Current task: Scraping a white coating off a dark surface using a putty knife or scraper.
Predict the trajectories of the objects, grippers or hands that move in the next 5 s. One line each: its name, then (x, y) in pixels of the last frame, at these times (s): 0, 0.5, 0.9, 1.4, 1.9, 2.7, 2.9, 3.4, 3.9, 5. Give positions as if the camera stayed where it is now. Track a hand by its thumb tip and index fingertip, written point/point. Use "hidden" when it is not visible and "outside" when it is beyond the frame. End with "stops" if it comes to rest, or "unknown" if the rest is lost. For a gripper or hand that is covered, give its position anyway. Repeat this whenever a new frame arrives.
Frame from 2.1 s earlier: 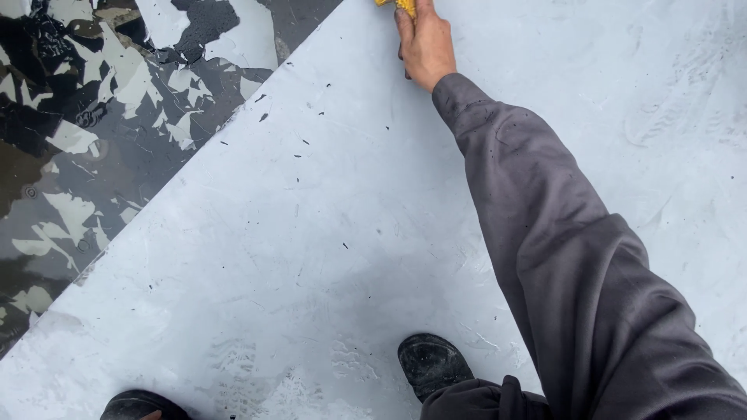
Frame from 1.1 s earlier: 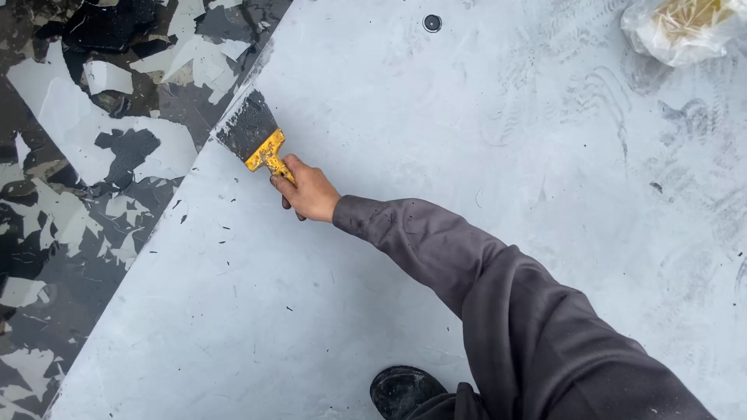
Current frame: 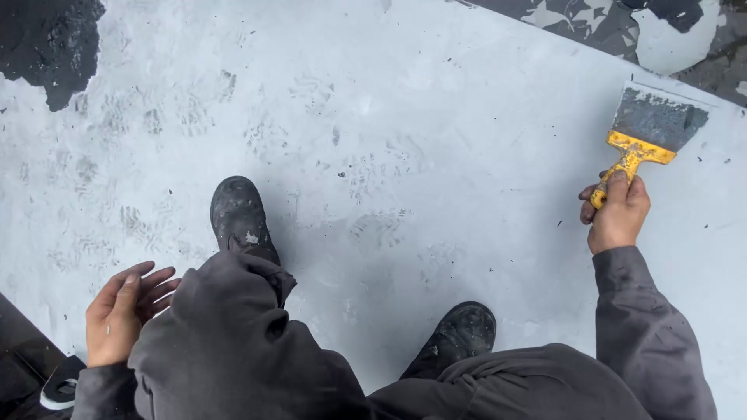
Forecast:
yellow-handled putty knife: (643, 141) (526, 140) (372, 99) (243, 13) outside outside outside outside stops
left hand: (131, 274)/(148, 261) (203, 190)/(222, 187) (224, 172)/(243, 175) (196, 132)/(218, 137) (133, 105)/(156, 111) (148, 8)/(172, 26) outside outside/(226, 7) outside outside
right hand: (616, 172)/(603, 178) (523, 161)/(519, 174) (378, 126)/(389, 137) (246, 22)/(259, 34) outside outside outside outside outside outside

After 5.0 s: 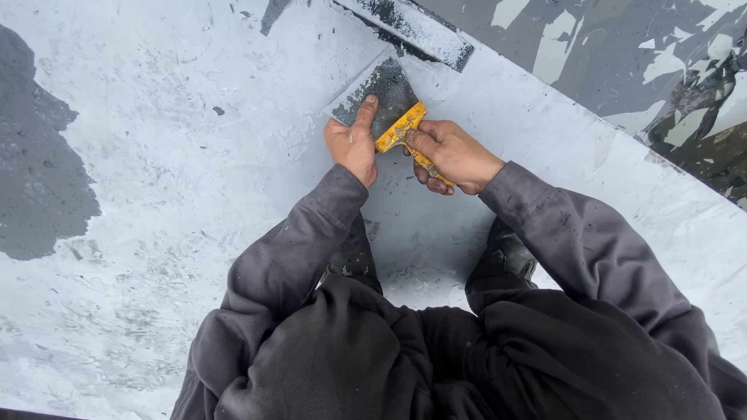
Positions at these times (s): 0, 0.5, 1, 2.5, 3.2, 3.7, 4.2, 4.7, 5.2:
yellow-handled putty knife: (397, 123) (402, 135) (401, 133) (381, 112) (406, 121) (395, 161) (270, 184) (61, 178) (97, 184)
left hand: (369, 101)/(364, 109) (377, 109)/(380, 111) (375, 109)/(379, 109) (347, 95)/(361, 105) (377, 112)/(396, 128) (356, 145)/(386, 156) (217, 208)/(281, 212) (50, 217)/(104, 224) (72, 214)/(110, 214)
right hand: (408, 137)/(404, 153) (415, 147)/(413, 165) (415, 148)/(411, 164) (393, 136)/(402, 140) (414, 136)/(416, 149) (399, 189)/(416, 186) (297, 244)/(335, 223) (58, 209)/(120, 189) (72, 194)/(109, 169)

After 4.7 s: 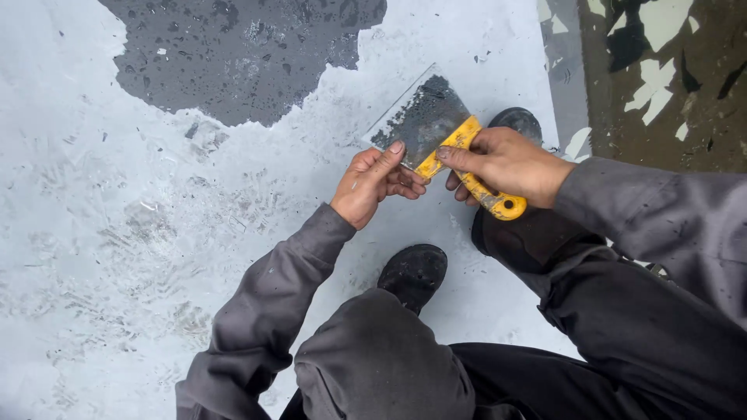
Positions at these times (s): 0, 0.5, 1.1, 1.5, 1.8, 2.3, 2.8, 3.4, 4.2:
yellow-handled putty knife: (444, 144) (387, 145) (390, 113) (434, 114) (397, 111) (401, 109) (398, 100) (401, 86) (387, 111)
left hand: (391, 149)/(399, 177) (345, 145)/(360, 165) (361, 88)/(367, 93) (407, 92)/(417, 94) (373, 89)/(383, 96) (374, 88)/(387, 99) (370, 74)/(382, 86) (370, 67)/(383, 84) (357, 87)/(371, 97)
right hand: (441, 160)/(443, 170) (389, 143)/(393, 142) (403, 93)/(407, 112) (442, 104)/(453, 111) (387, 89)/(398, 84) (395, 85)/(403, 78) (392, 77)/(398, 66) (396, 66)/(400, 57) (382, 88)/(389, 77)

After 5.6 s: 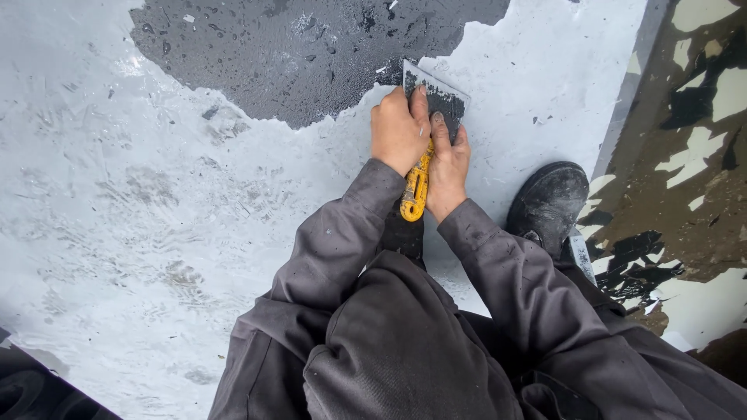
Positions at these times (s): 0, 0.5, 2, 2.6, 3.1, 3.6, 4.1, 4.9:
yellow-handled putty knife: (425, 138) (426, 154) (375, 166) (381, 154) (361, 72) (382, 169) (383, 160) (382, 134)
left hand: (420, 91)/(410, 109) (404, 119)/(417, 124) (355, 135)/(368, 134) (355, 125)/(365, 130) (322, 42)/(334, 46) (353, 139)/(365, 140) (357, 126)/(366, 138) (358, 99)/(365, 95)
right hand: (437, 122)/(439, 117) (434, 133)/(443, 126) (376, 143)/(386, 132) (382, 132)/(389, 119) (361, 48)/(379, 30) (381, 145)/(389, 130) (384, 135)/(390, 123) (392, 111)/(396, 93)

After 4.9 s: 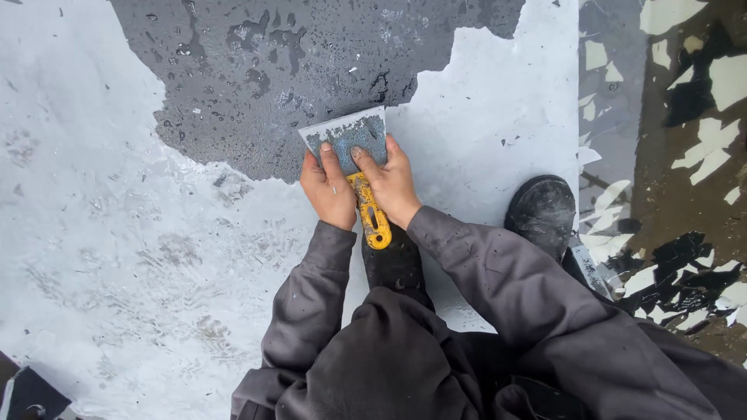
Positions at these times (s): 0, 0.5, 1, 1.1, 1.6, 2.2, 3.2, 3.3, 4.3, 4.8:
yellow-handled putty knife: (357, 173) (515, 101) (512, 97) (511, 93) (487, 32) (496, 96) (401, 162) (387, 169) (298, 192) (311, 184)
left hand: (329, 146)/(338, 143) (500, 65)/(499, 79) (498, 57)/(495, 68) (495, 58)/(493, 72) outside/(476, 6) (486, 56)/(494, 66) (387, 155)/(395, 147) (371, 165)/(382, 153) (335, 208)/(338, 192) (340, 203)/(346, 190)
right hand: (361, 152)/(364, 136) (524, 81)/(534, 71) (523, 69)/(527, 65) (519, 71)/(524, 67) (513, 9)/(518, 10) (509, 71)/(527, 63) (403, 141)/(404, 139) (391, 141)/(392, 139) (398, 227)/(340, 180) (592, 275)/(559, 225)

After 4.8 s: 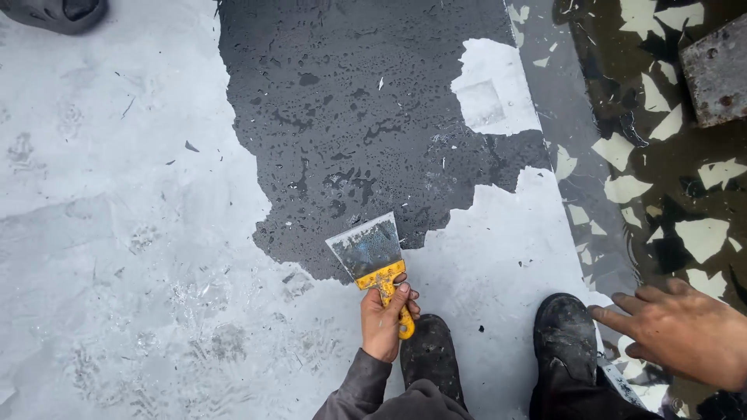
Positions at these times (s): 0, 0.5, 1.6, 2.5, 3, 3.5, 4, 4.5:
yellow-handled putty knife: (379, 271) (408, 260) (405, 108) (401, 113) (495, 124) (477, 106) (459, 90) (526, 92)
left hand: (402, 287)/(405, 279) (424, 274)/(430, 273) (404, 121)/(389, 127) (399, 119)/(391, 127) (531, 85)/(521, 99) unknown
right hand: (626, 352)/(586, 313) (611, 362)/(585, 316) (565, 396)/(539, 377) (571, 397)/(550, 360) (588, 300)/(582, 247) (558, 154)/(563, 130) (484, 89)/(472, 111) (537, 79)/(531, 82)

